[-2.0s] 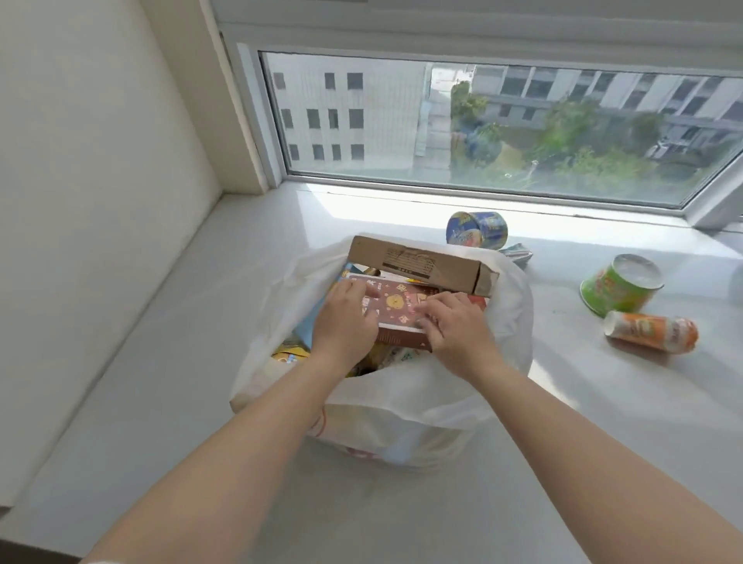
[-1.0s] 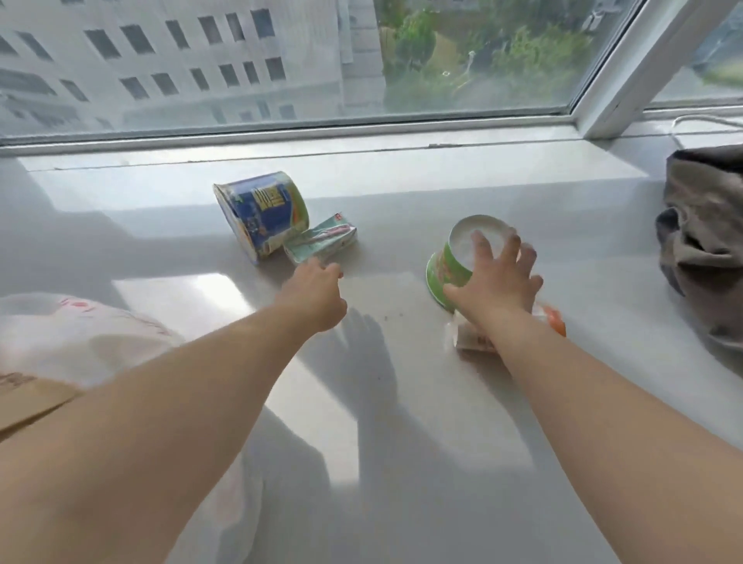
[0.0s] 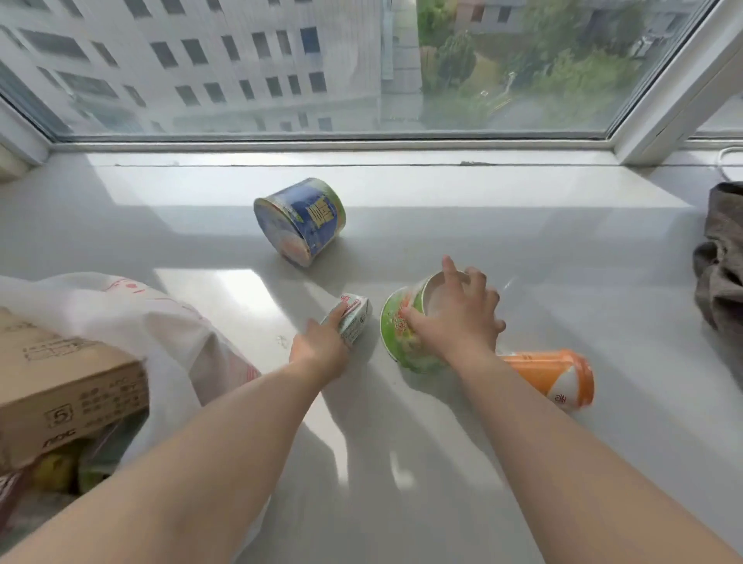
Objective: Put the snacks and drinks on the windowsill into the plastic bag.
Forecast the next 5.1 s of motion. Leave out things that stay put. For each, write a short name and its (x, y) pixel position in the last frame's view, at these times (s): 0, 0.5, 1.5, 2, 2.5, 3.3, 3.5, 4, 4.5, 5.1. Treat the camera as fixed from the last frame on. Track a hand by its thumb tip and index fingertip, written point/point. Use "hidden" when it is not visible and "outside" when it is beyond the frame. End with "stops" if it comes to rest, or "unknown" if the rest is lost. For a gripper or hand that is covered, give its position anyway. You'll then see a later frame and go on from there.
white plastic bag: (128, 372) (128, 372) (128, 372) outside outside outside outside outside outside outside
green noodle cup: (420, 323) (341, 442) outside outside outside outside stops
blue noodle cup: (301, 221) (301, 221) (301, 221) (301, 221) (301, 221) (301, 221) (301, 221) (301, 221) (301, 221) (334, 234)
small pale green drink carton: (349, 320) (38, 556) outside outside stops
orange milk tea cup: (548, 379) (548, 379) (548, 379) (548, 379) (548, 379) (548, 379) (548, 379) (548, 379) (548, 379) (511, 325)
left hand: (344, 336)/(341, 295) outside outside outside outside outside outside outside (395, 436)/(412, 426) (341, 275)/(345, 217)
right hand: (404, 302)/(445, 254) (419, 436)/(331, 443) outside outside outside outside outside outside (469, 474)/(474, 450) (483, 337)/(497, 305)

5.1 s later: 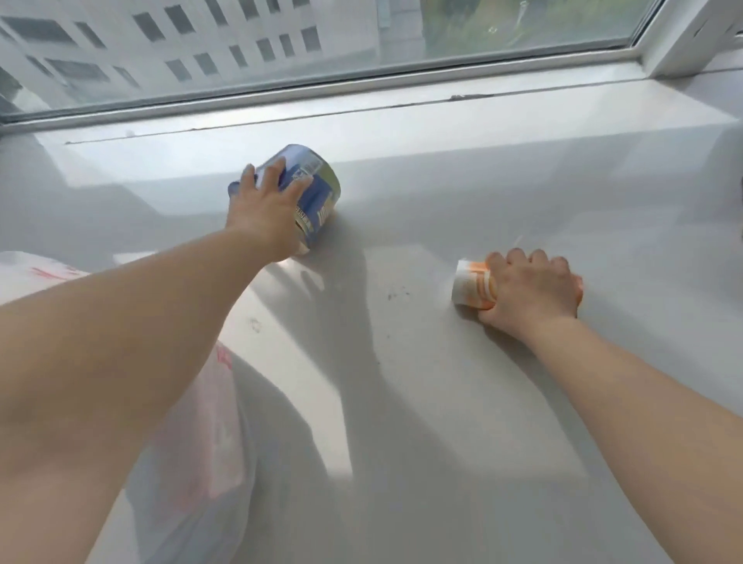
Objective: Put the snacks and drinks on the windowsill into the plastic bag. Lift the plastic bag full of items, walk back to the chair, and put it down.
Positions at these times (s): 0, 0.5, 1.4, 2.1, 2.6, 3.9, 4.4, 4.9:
white plastic bag: (163, 454) (163, 454) (163, 454) (163, 454) (163, 454) (86, 523) (28, 554) outside
blue noodle cup: (293, 195) (333, 199) (160, 490) outside outside outside stops
orange milk tea cup: (511, 286) (487, 256) outside outside hidden outside outside outside
left hand: (308, 243)/(306, 174) (351, 201)/(346, 146) (201, 500)/(46, 318) outside outside outside outside unknown
right hand: (478, 302)/(494, 263) (442, 260)/(465, 231) outside/(300, 560) unknown

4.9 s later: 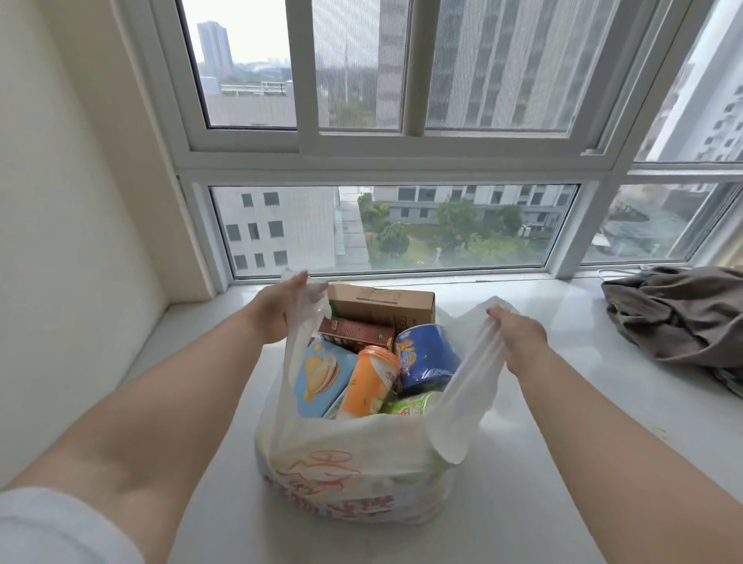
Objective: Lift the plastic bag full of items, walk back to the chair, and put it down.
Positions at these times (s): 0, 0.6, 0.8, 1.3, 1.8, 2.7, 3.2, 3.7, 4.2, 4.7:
white plastic bag: (371, 436) (360, 415) (342, 443) (381, 488) outside hidden hidden hidden hidden hidden
reddish-brown snack box: (356, 334) (338, 328) (319, 359) (329, 368) (228, 522) hidden hidden hidden hidden hidden
green noodle cup: (412, 406) (395, 416) (389, 421) hidden hidden outside outside outside hidden hidden
blue noodle cup: (426, 356) (434, 333) (395, 364) (411, 378) (362, 513) hidden outside outside hidden hidden
orange milk tea cup: (369, 383) (378, 356) (352, 399) (347, 421) outside hidden hidden hidden hidden hidden
left hand: (310, 274)/(327, 289) (204, 212)/(220, 210) (224, 259)/(239, 258) (273, 272)/(291, 283) outside unknown
right hand: (487, 305)/(493, 318) (532, 212)/(516, 221) (415, 235)/(409, 250) (434, 254)/(424, 252) (315, 324)/(330, 347) unknown

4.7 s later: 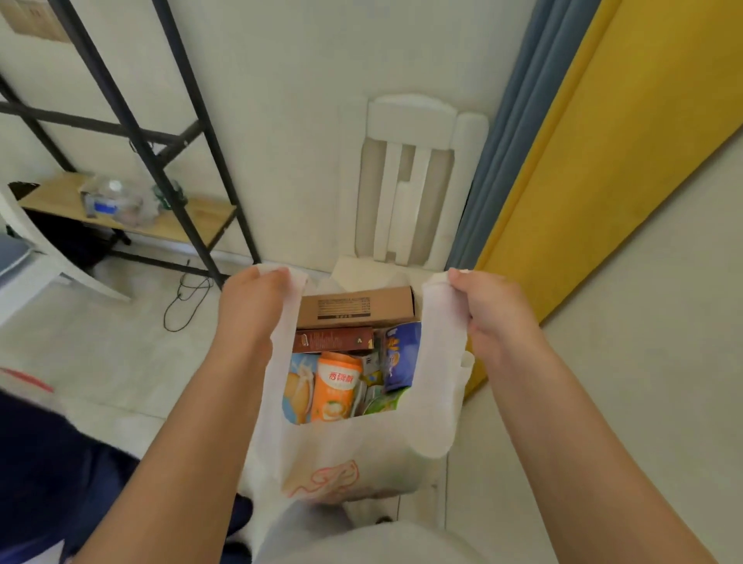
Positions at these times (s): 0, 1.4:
white plastic bag: (360, 419) (409, 255)
reddish-brown snack box: (334, 340) (403, 211)
green noodle cup: (385, 402) (424, 247)
blue noodle cup: (402, 355) (436, 227)
small pale green drink carton: (359, 398) (403, 241)
orange milk tea cup: (336, 386) (389, 232)
left hand: (290, 274)/(283, 279) (369, 183)/(376, 188)
right hand: (443, 271)/(444, 273) (462, 210)/(457, 212)

